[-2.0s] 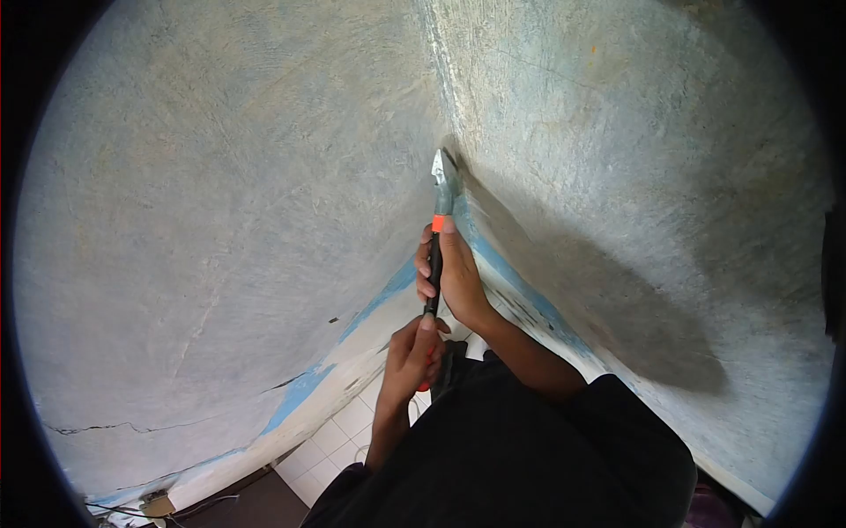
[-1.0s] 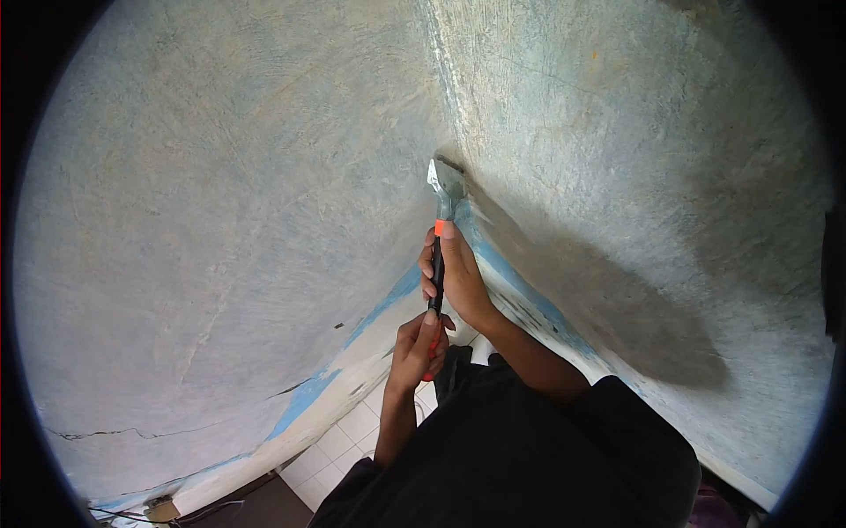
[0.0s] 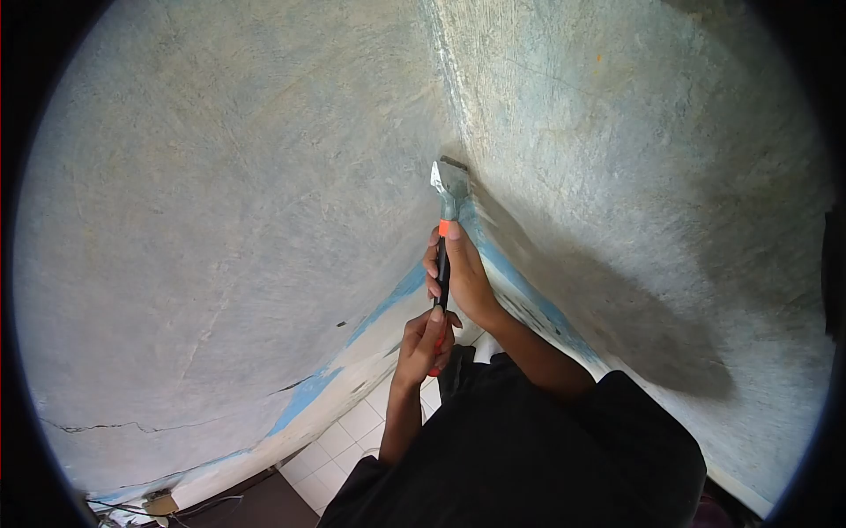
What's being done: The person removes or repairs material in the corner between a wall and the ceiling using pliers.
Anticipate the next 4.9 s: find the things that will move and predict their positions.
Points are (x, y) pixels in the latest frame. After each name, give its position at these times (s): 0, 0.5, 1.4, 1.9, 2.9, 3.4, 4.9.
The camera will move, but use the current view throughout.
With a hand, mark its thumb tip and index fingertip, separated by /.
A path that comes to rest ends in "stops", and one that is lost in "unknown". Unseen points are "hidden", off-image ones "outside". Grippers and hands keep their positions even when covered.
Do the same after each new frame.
left hand: (435, 309)/(457, 327) (426, 312)/(450, 330) (422, 306)/(447, 328) (427, 309)/(448, 330) (417, 309)/(440, 329) (423, 320)/(439, 340) (447, 328)/(461, 351)
right hand: (459, 225)/(433, 245) (454, 226)/(425, 247) (452, 222)/(425, 243) (457, 223)/(428, 245) (457, 225)/(427, 244) (456, 238)/(427, 259) (469, 238)/(438, 265)

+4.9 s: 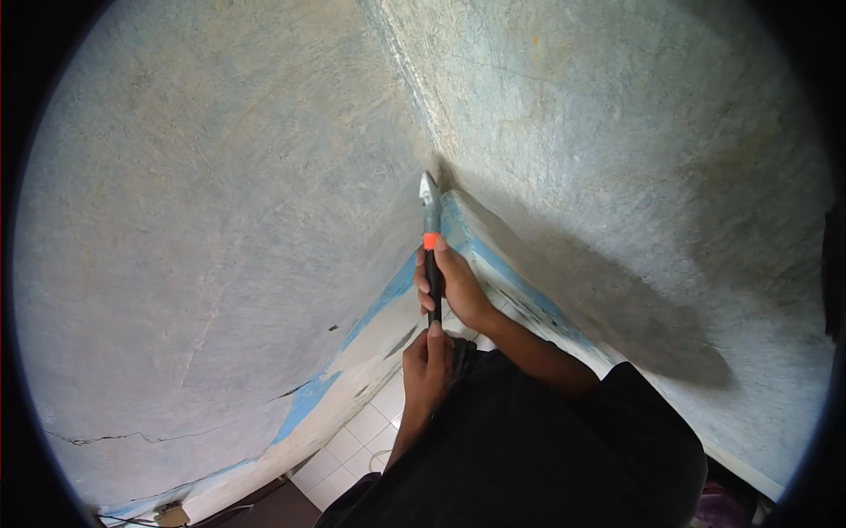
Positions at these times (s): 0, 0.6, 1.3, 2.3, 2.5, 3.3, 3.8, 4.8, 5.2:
metal scraper with black and orange handle: (431, 265) (436, 262) (430, 264) (435, 257) (454, 262) (470, 260) (465, 254) (471, 261) (471, 263)
left hand: (434, 326)/(450, 348) (440, 319)/(455, 341) (427, 315)/(442, 336) (435, 307)/(451, 327) (458, 313)/(465, 328) (480, 315)/(485, 324) (473, 307)/(482, 318) (476, 315)/(483, 327) (475, 312)/(486, 334)
right hand: (446, 235)/(420, 264) (450, 231)/(427, 256) (442, 239)/(420, 261) (445, 236)/(424, 255) (464, 241)/(443, 258) (475, 237)/(454, 252) (470, 232)/(449, 246) (477, 240)/(455, 255) (473, 245)/(459, 258)

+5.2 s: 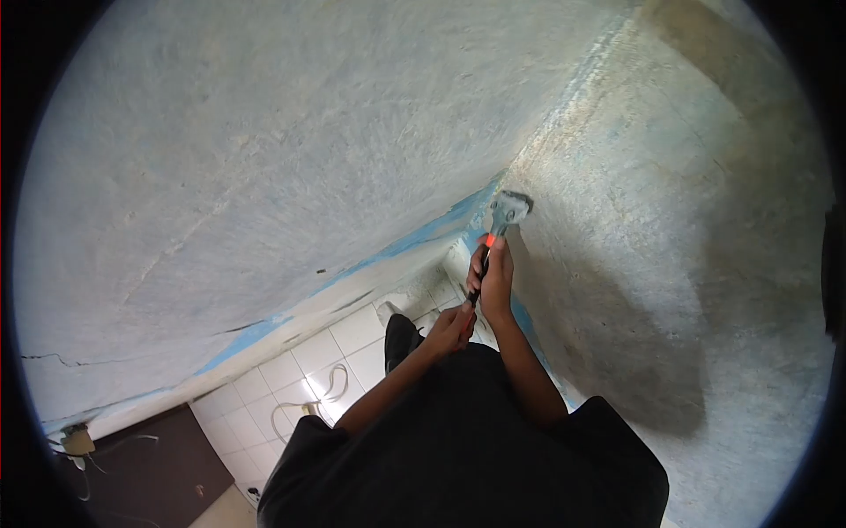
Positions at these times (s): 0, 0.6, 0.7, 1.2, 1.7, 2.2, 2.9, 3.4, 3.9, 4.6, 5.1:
left hand: (468, 303)/(468, 328) (460, 308)/(461, 336) (459, 306)/(461, 334) (461, 314)/(462, 342) (473, 311)/(476, 338) (480, 315)/(481, 341) (475, 306)/(478, 335) (473, 312)/(473, 340) (474, 299)/(476, 328) stops
right hand: (504, 240)/(479, 245) (496, 242)/(474, 249) (493, 239)/(472, 247) (497, 245)/(474, 252) (500, 235)/(476, 244) (507, 239)/(482, 251) (501, 229)/(476, 244) (503, 239)/(477, 252) (502, 224)/(476, 239) (504, 232)/(477, 244) (503, 222)/(476, 237)

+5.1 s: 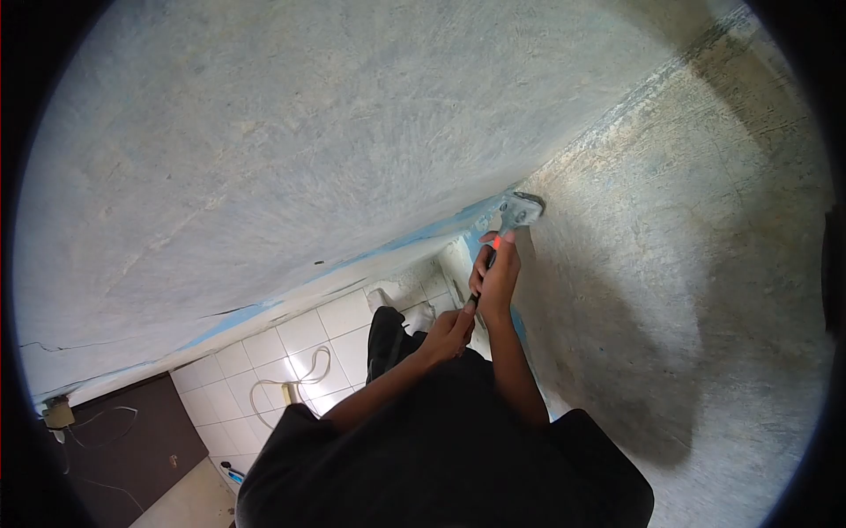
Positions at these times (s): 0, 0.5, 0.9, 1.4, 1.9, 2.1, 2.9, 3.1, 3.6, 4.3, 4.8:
metal scraper with black and orange handle: (492, 257) (493, 256) (493, 255) (494, 258) (487, 283) (481, 260) (479, 263) (484, 276) (475, 261) (471, 264) (473, 270)
right hand: (514, 233)/(484, 243) (519, 237)/(484, 247) (519, 231)/(483, 240) (522, 234)/(485, 242) (508, 266)/(482, 274) (504, 243)/(479, 256) (500, 244)/(477, 258) (502, 255)/(479, 270) (492, 240)/(475, 261) (487, 245)/(472, 262) (489, 254)/(472, 270)

